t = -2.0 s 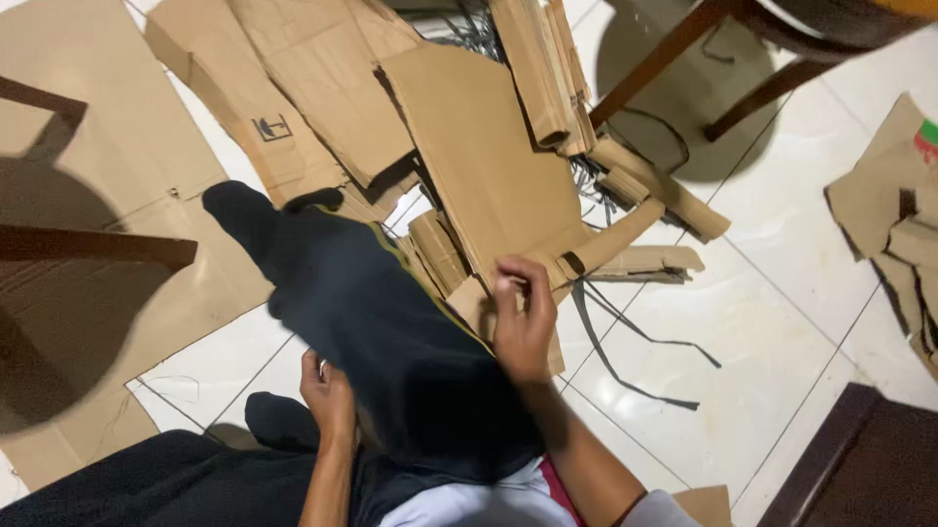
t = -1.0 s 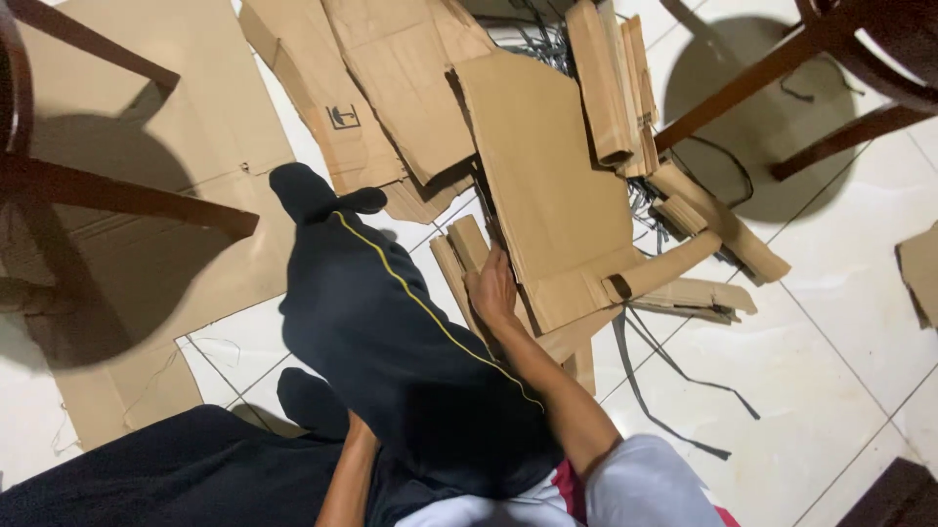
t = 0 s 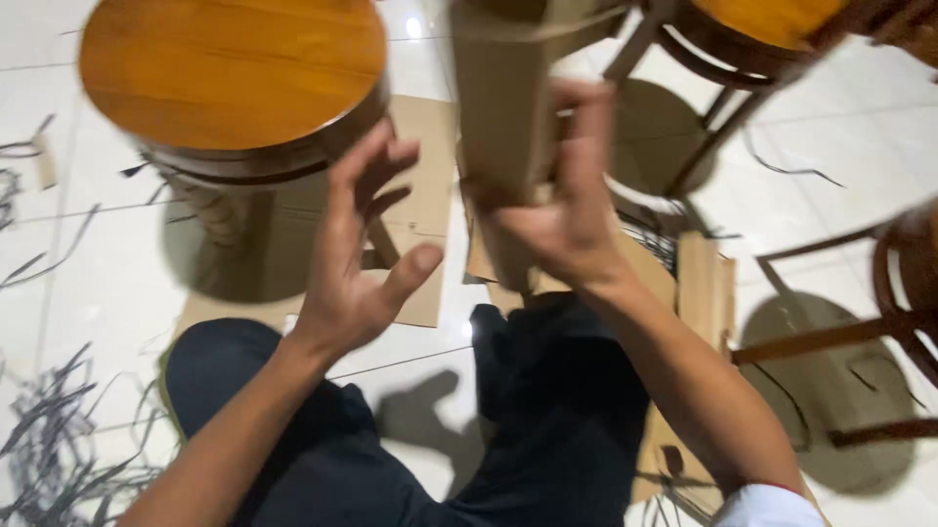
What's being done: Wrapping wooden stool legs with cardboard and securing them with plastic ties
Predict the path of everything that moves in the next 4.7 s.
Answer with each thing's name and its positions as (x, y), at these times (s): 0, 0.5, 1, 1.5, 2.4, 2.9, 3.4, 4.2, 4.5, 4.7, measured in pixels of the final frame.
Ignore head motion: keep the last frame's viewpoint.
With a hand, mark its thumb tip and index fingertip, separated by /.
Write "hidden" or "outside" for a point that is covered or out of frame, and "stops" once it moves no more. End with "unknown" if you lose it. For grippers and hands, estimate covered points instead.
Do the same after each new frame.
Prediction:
folded brown cardboard sleeve: (503, 132) (367, 288) (354, 265) (352, 225) (348, 223) (348, 222) (351, 229) (352, 235) stops
left hand: (447, 256)/(385, 127) (365, 280)/(346, 241) (327, 267)/(306, 254) (314, 228)/(300, 240) (335, 212)/(326, 217) (331, 210)/(324, 225) (332, 223)/(327, 228) (324, 227)/(318, 231) (325, 230)/(322, 236) (326, 229)/(319, 226)
right hand: (469, 184)/(531, 85) (378, 286)/(361, 249) (369, 248)/(366, 225) (356, 206)/(376, 177) (347, 197)/(344, 179) (323, 207)/(328, 179) (318, 207)/(328, 186) (323, 214)/(332, 199) (325, 212)/(336, 197) (326, 211)/(337, 192)

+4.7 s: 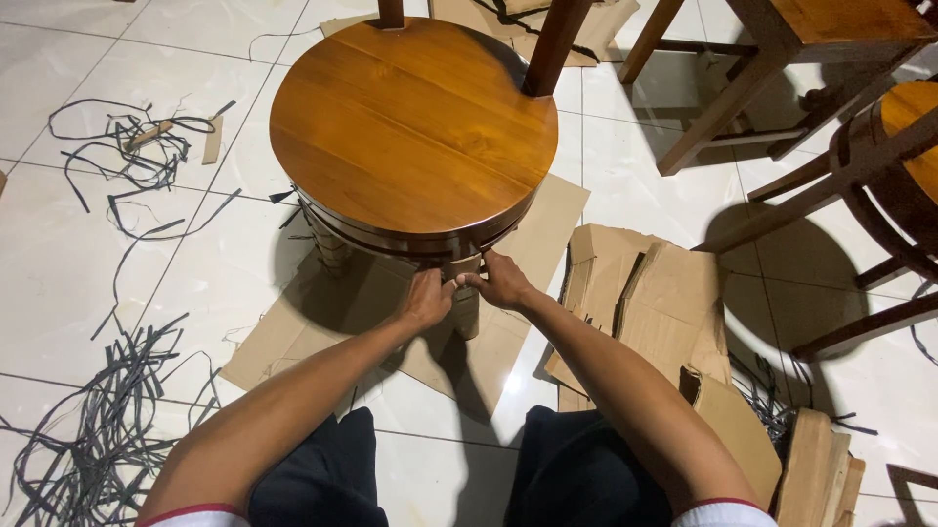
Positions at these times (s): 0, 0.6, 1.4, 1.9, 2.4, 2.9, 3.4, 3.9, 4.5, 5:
left hand: (448, 285)/(442, 279) (455, 284)/(440, 282) (448, 289)/(439, 291) (451, 287)/(443, 287) (451, 290)/(443, 289) (448, 284)/(437, 288) (444, 303)/(433, 292) (410, 323)/(418, 299) (302, 387)/(316, 367) (248, 441)/(237, 430)
right hand: (459, 276)/(473, 258) (465, 278)/(474, 256) (454, 283)/(459, 253) (453, 282)/(454, 257) (453, 284)/(452, 259) (450, 280)/(463, 250) (493, 323)/(495, 293) (509, 325)/(510, 304) (396, 397)/(390, 373) (295, 444)/(295, 436)

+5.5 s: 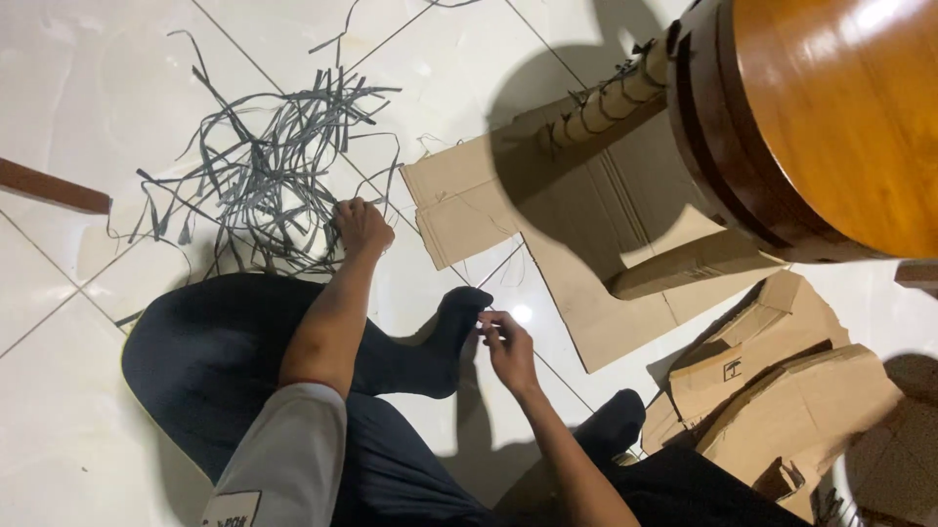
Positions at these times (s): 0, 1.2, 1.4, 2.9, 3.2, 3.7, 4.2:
folded brown cardboard sleeve: (689, 263) (689, 263) (689, 263) (689, 263) (689, 263) (693, 277) (693, 283)
black plastic tie: hidden hidden (367, 176) (648, 339) (681, 335) (762, 274) (729, 260)
left hand: (379, 224)/(366, 206) (376, 234)/(365, 215) (388, 197)/(367, 177) (667, 320)/(665, 303) (679, 297)/(668, 263) (716, 267)/(690, 244) (683, 269)/(686, 248)
right hand: (485, 323)/(479, 318) (492, 300)/(483, 292) (506, 301)/(498, 293) (661, 338)/(647, 327) (704, 326)/(698, 314) (778, 271)/(778, 254) (742, 270)/(753, 245)

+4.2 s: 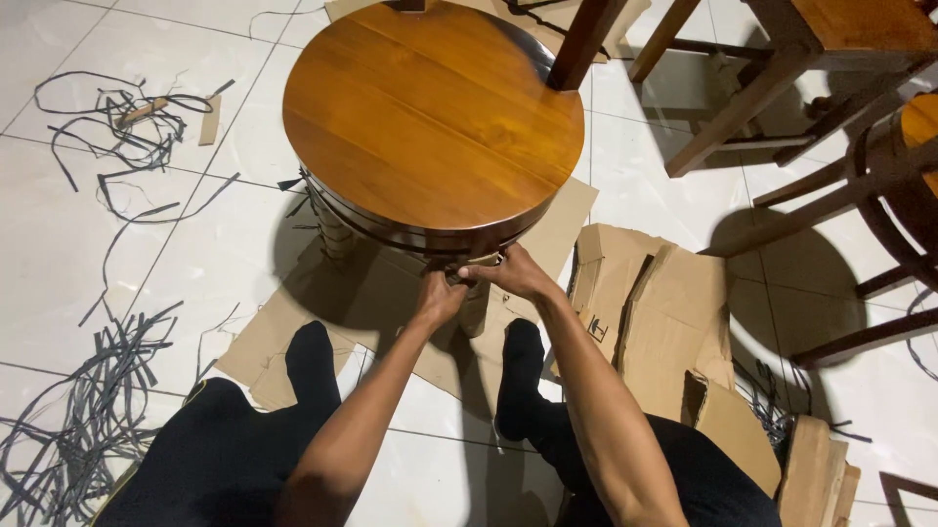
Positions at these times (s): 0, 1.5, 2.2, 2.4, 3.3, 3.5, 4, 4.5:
black plastic tie: (476, 266) (465, 266) (467, 269) (468, 270) (460, 274) (457, 273) (467, 282) (471, 282)
left hand: (461, 292)/(456, 273) (445, 264)/(443, 263) (449, 266)/(450, 272) (447, 263)/(440, 269) (451, 265)/(448, 269) (447, 267)/(446, 270) (458, 286)/(462, 292) (466, 296)/(469, 304)
right hand: (470, 276)/(473, 250) (464, 260)/(492, 246) (462, 276)/(471, 258) (461, 278)/(469, 260) (474, 282)/(473, 285) (477, 285)/(475, 288) (481, 284)/(476, 287) (485, 278)/(484, 268)

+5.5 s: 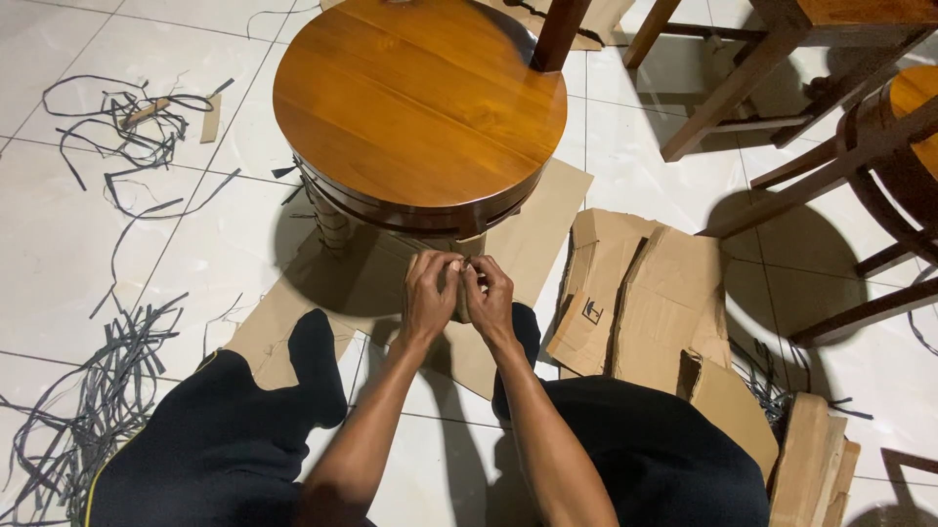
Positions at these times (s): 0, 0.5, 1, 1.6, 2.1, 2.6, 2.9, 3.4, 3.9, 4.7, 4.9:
left hand: (455, 267)/(461, 262) (450, 277)/(455, 263) (454, 277)/(451, 273) (451, 259)/(455, 262) (433, 255)/(424, 256) (429, 253)/(441, 251) (430, 254)/(440, 253) (458, 256)/(445, 254) (457, 254)/(454, 256) stops
right hand: (472, 265)/(461, 270) (461, 265)/(461, 274) (467, 272)/(462, 269) (473, 265)/(465, 265) (511, 255)/(501, 255) (497, 259)/(509, 238) (471, 252)/(476, 255) (475, 260)/(465, 258) (473, 260)/(463, 260) (463, 265)/(457, 269) (470, 258)/(468, 262)

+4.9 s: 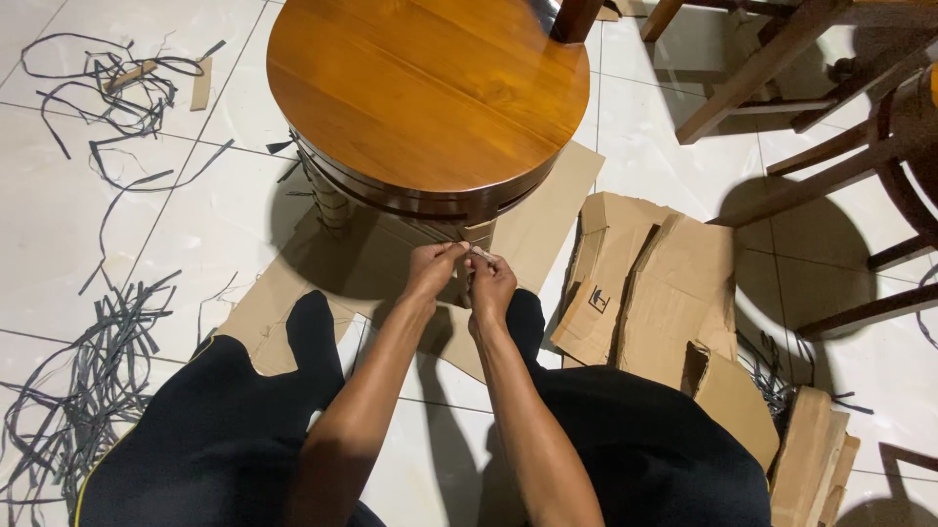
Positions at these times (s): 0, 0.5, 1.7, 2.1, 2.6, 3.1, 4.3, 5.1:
left hand: (466, 247)/(468, 252) (466, 249)/(466, 251) (450, 244)/(445, 250) (448, 243)/(447, 251) (441, 282)/(435, 274) (274, 377)/(260, 369) (228, 404)/(211, 400) (376, 377)/(388, 361)
right hand: (477, 252)/(476, 256) (473, 251)/(471, 249) (487, 245)/(475, 247) (491, 245)/(479, 248) (458, 263)/(448, 269) (291, 390)/(286, 384) (302, 406)/(297, 400) (409, 310)/(392, 305)

